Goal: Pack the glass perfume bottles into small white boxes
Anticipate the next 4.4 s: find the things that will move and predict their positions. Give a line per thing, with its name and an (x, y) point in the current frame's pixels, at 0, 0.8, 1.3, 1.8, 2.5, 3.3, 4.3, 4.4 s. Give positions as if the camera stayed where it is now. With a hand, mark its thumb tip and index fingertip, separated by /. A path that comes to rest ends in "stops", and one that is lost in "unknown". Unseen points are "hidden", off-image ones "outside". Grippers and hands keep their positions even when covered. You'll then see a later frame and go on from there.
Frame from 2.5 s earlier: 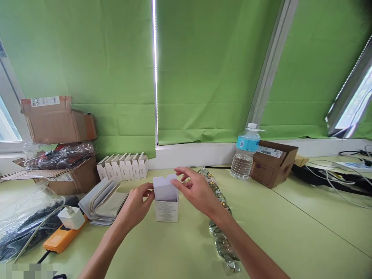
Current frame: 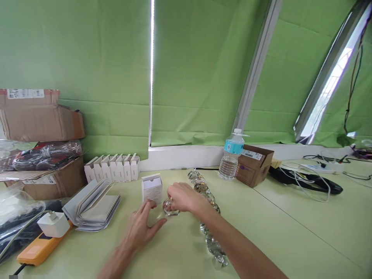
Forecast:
pink glass perfume bottle: (170, 207) (161, 217) stops
small gold spray nozzle: hidden hidden hidden (163, 198) (163, 205) hidden (162, 207) (162, 207)
left hand: (162, 218)/(156, 209) (167, 222)/(163, 216) stops
right hand: (171, 208)/(173, 203) (177, 193)/(177, 189) (174, 194)/(175, 190) (169, 200)/(165, 202) (171, 206)/(163, 210) (171, 210)/(166, 214) (166, 207)/(166, 211) (166, 207)/(168, 213)

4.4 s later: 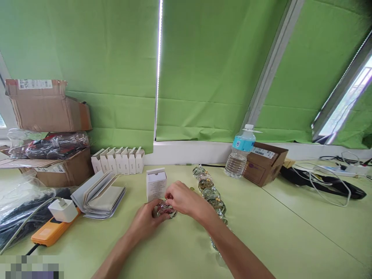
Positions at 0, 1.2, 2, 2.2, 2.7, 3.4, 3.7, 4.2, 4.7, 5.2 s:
small white perfume box: (156, 186) (156, 186) (156, 186) (156, 186) (156, 186) (156, 186) (156, 186) (158, 184) (157, 186) (170, 195)
pink glass perfume bottle: (164, 210) (166, 209) (165, 209) (165, 210) (165, 211) (163, 211) (165, 210) (167, 210) (169, 210) (169, 178)
gold bottle cap: (192, 189) hidden (192, 193) (181, 188) (168, 195) (164, 197) (166, 200) (167, 200) (172, 200) (183, 170)
left hand: (169, 215)/(166, 210) (169, 215)/(166, 210) (168, 216)/(166, 209) (168, 216)/(165, 211) (168, 216)/(165, 211) (168, 216)/(165, 212) (163, 210)/(163, 207) (157, 184)/(159, 174) (151, 183)/(157, 180) (168, 190)/(173, 187)
right hand: (171, 201)/(172, 207) (167, 189)/(173, 193) (186, 192)/(187, 188) (181, 188)/(182, 188) (169, 199)/(168, 199) (169, 205)/(166, 204) (168, 213)/(166, 205) (168, 210)/(166, 204) (171, 210)/(170, 204) (176, 177)/(173, 173)

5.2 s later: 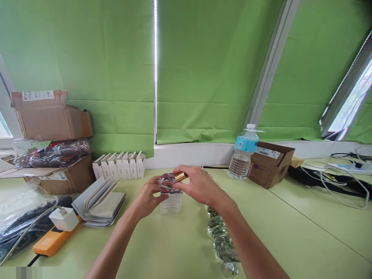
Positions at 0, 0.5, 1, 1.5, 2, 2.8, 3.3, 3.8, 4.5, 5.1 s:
gold bottle cap: (180, 177) (181, 178) (173, 182) (173, 184) hidden hidden hidden hidden hidden hidden
left hand: (168, 196)/(173, 193) (168, 196)/(166, 190) (168, 197)/(166, 190) (168, 196)/(168, 190) (168, 195)/(170, 188) (169, 196)/(165, 188) (169, 190)/(170, 191) (167, 187)/(167, 187) (170, 191)/(171, 188) (169, 192)/(172, 192)
right hand: (175, 183)/(172, 178) (179, 186)/(177, 178) (174, 187)/(171, 184) (173, 188)/(171, 190) (167, 191)/(168, 195) (180, 186)/(181, 195) (180, 188)/(180, 195) (179, 185)/(177, 176) (179, 189)/(179, 195) (180, 196)/(183, 202)

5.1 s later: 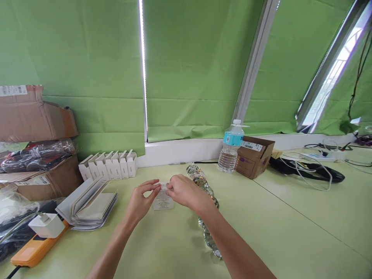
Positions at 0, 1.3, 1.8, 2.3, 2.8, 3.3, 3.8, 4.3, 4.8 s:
small white perfume box: (163, 198) (159, 200) (154, 178) (152, 168) (151, 160) stops
small white perfume box: (132, 164) (132, 164) (132, 164) (132, 164) (130, 164) (138, 176) (159, 184) (160, 191) (160, 191)
left hand: (160, 189)/(163, 188) (152, 201)/(154, 195) (143, 191)/(145, 190) (144, 188)/(146, 191) (143, 187)/(146, 190) (143, 187)/(139, 186) (154, 201)/(154, 200) (149, 190)/(150, 187) (121, 187)/(123, 183)
right hand: (171, 192)/(174, 197) (165, 195)/(160, 195) (148, 175)/(150, 170) unknown

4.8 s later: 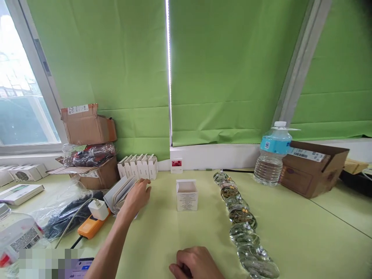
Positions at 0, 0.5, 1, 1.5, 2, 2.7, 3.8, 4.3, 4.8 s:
white cardboard insert: hidden hidden (134, 198) (134, 196) (134, 187) (180, 213) (178, 237) (194, 216) (208, 192)
left hand: (150, 188)/(152, 184) (132, 188)/(136, 184) (137, 190)/(137, 188) (130, 192)/(133, 193) (129, 171)/(128, 171) (174, 200)/(176, 198) (172, 241)/(175, 227) (176, 190)/(176, 187) (186, 199)/(187, 191)
right hand: (177, 268)/(182, 276) (178, 268)/(183, 277) (176, 268)/(183, 277) (177, 269)/(184, 278) (176, 269)/(183, 277) (190, 217)/(182, 213) (185, 239)/(182, 216) (200, 215)/(195, 209) (218, 189)/(211, 183)

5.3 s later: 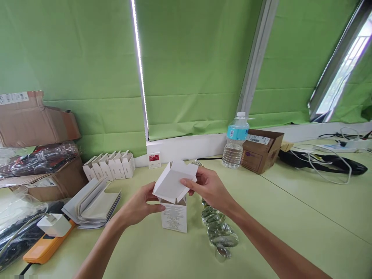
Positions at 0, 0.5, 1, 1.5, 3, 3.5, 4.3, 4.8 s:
small white perfume box: (174, 215) (174, 213) (173, 214) (174, 214) (172, 212) (171, 212) (163, 196) (163, 196)
white cardboard insert: (174, 182) (178, 183) (179, 184) (178, 185) (171, 193) (170, 195) (161, 186) (161, 186)
clear glass perfume bottle: (224, 239) (224, 239) (224, 239) (224, 239) (224, 239) (224, 239) (224, 239) (210, 238)
left hand: (167, 208)/(169, 192) (167, 205)/(163, 197) (166, 207)/(163, 202) (166, 208)/(165, 204) (165, 206)/(163, 189) (164, 206)/(164, 189) (158, 190)/(149, 164) (185, 228)/(184, 220)
right hand: (183, 180)/(179, 175) (183, 182)/(181, 177) (185, 178)/(183, 165) (183, 181)/(179, 166) (190, 192)/(173, 190) (180, 209)/(175, 213) (232, 221)/(226, 217) (222, 239)/(222, 243)

